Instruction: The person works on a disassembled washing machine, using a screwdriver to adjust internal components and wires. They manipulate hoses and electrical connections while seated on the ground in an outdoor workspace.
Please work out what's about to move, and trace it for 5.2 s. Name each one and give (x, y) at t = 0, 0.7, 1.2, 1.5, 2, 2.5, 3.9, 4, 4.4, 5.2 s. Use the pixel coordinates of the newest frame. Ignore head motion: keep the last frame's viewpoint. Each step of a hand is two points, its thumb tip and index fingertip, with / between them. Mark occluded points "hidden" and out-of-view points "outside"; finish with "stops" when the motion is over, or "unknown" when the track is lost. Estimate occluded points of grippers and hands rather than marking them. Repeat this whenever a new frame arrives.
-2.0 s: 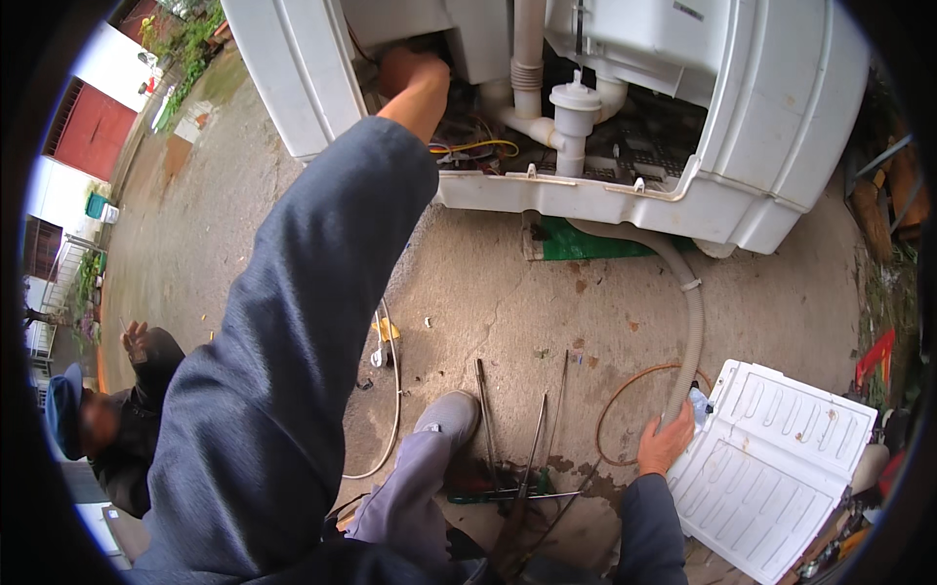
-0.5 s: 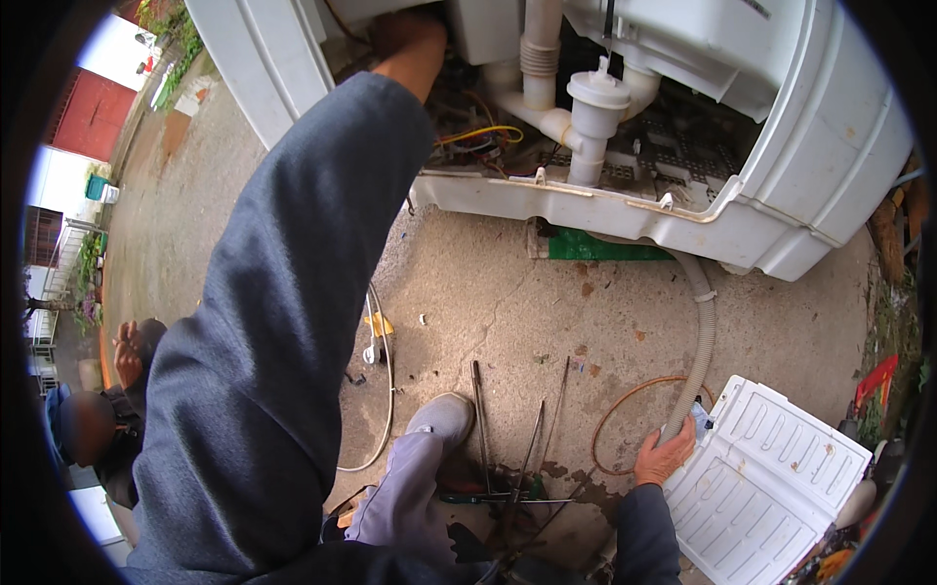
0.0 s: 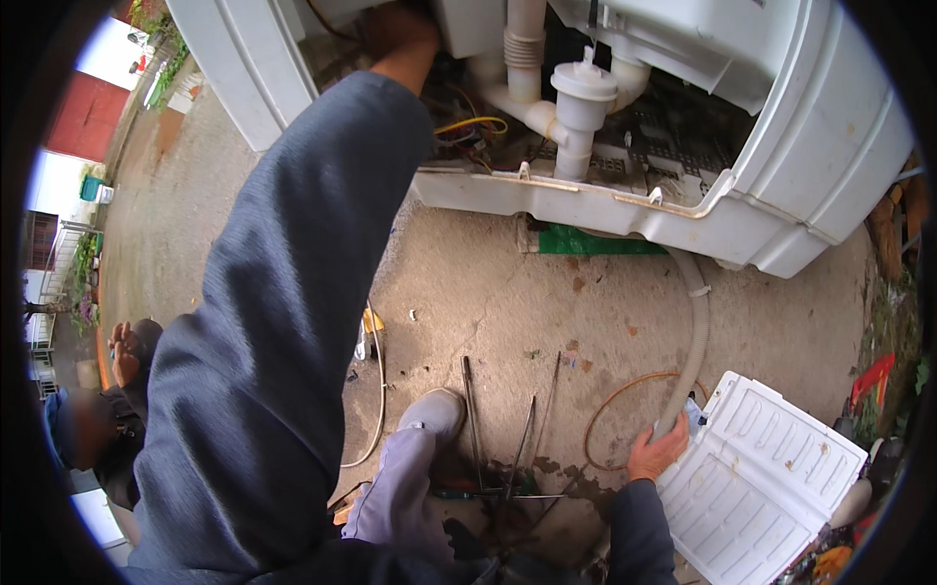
metal T-handle socket wrench: (474, 427) (474, 427) (474, 427) (474, 427) (474, 427) (474, 427) (474, 427) (474, 427) (474, 427) (490, 461)
small metal bolt: hidden hidden hidden hidden hidden hidden hidden hidden (330, 317) (358, 396)
left hand: (418, 15)/(398, 16) (440, 47)/(420, 42) (456, 64)/(437, 56) (462, 69)/(443, 60) (475, 76)/(455, 64) (483, 77)/(463, 64) (491, 29)/(472, 23) (485, 14)/(473, 12) (309, 318)/(339, 311) (344, 382)/(356, 382)
right hand: (653, 429)/(682, 412) (654, 426)/(681, 410) (654, 425)/(683, 411) (654, 425)/(683, 411) (654, 425)/(683, 411) (653, 426)/(682, 411) (655, 422)/(684, 407) (655, 422)/(685, 408) (659, 421)/(687, 400) (512, 500)/(509, 492)

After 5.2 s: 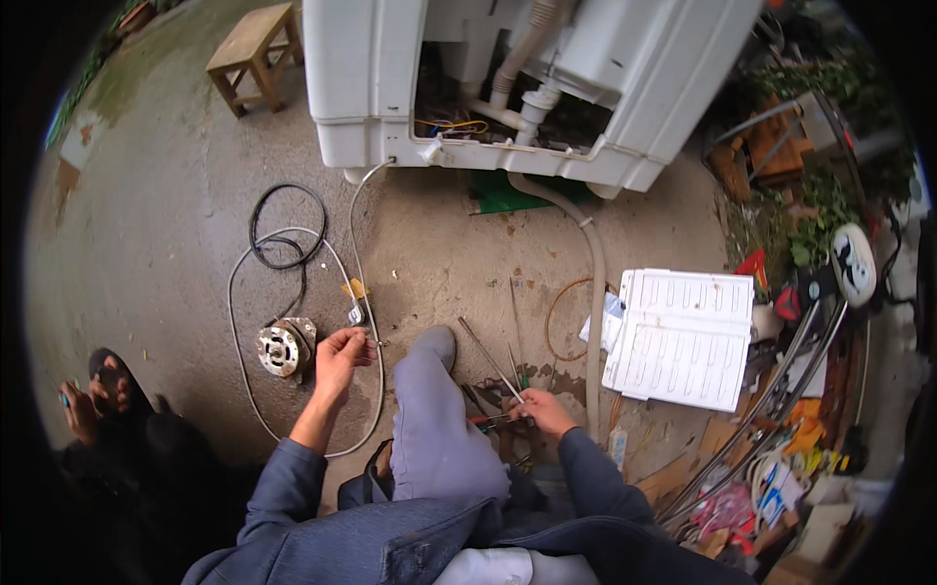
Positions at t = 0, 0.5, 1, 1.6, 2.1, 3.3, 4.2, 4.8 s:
metal T-handle socket wrench: (495, 366) (576, 280) (476, 99) (446, 85) (449, 89) (444, 103) (477, 88) (468, 67)
small metal bolt: (373, 344) (348, 330) (364, 332) (348, 325) (346, 321) (350, 315) hidden hidden
left hand: (360, 332)/(367, 333) (342, 330)/(349, 330) (360, 332)/(366, 333) (341, 324)/(346, 328) (341, 321)/(346, 324) (344, 314)/(349, 318) (446, 67)/(444, 69) (457, 47)/(448, 49)
right hand: (516, 407)/(510, 403) (586, 323)/(590, 297) (481, 103)/(477, 90) (456, 93)/(459, 92) (461, 91)/(461, 86) (454, 81)/(460, 82) (476, 26)/(446, 42) (463, 77)/(470, 51)

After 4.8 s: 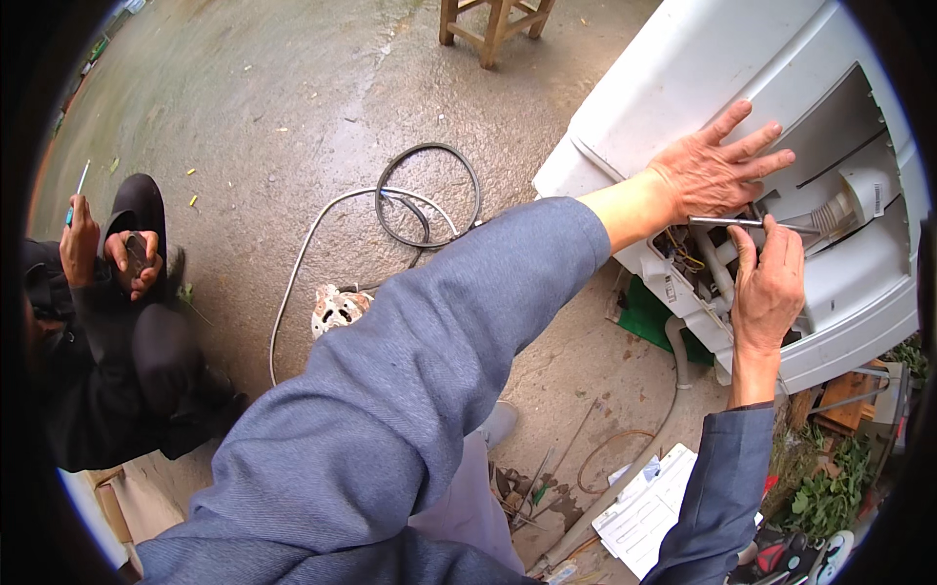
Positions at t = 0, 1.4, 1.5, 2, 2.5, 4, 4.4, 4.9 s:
left hand: (746, 187)/(736, 180) (717, 229)/(742, 169) (703, 251)/(725, 190) (717, 225)/(741, 180) (723, 224)/(738, 182) (732, 240)/(745, 179) (737, 240)/(745, 179) (741, 242)/(744, 184)
right hand: (741, 233)/(768, 218) (759, 231)/(767, 244) (757, 228)/(767, 246) (764, 211)/(768, 224) (739, 230)/(756, 249) (755, 220)/(762, 230) (745, 228)/(760, 234) (752, 223)/(767, 222)

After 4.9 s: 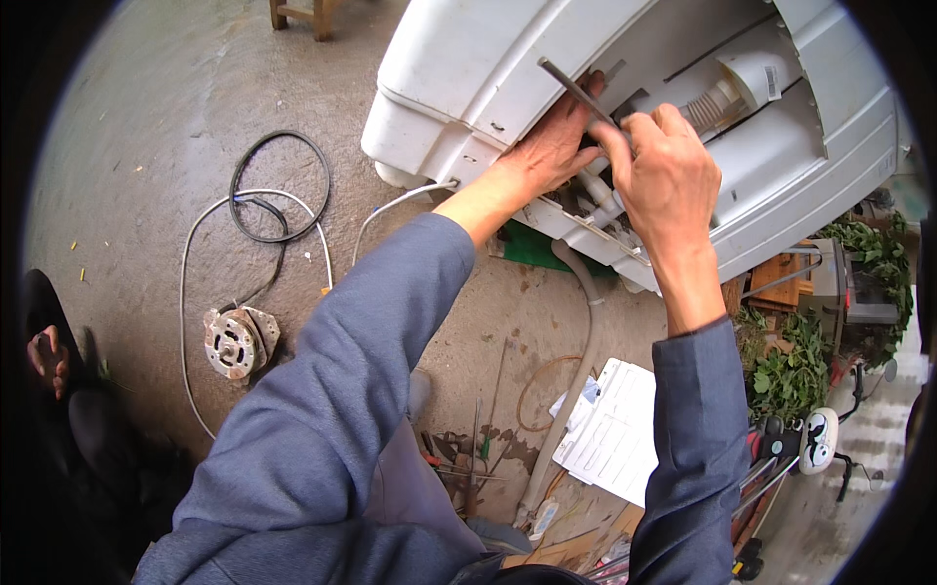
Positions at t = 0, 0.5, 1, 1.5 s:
left hand: (610, 147)/(602, 86) (605, 146)/(600, 85) (598, 145)/(597, 80) (603, 139)/(602, 107)
right hand: (611, 121)/(630, 118) (603, 115)/(630, 117) (611, 116)/(625, 98) (628, 136)/(586, 91)

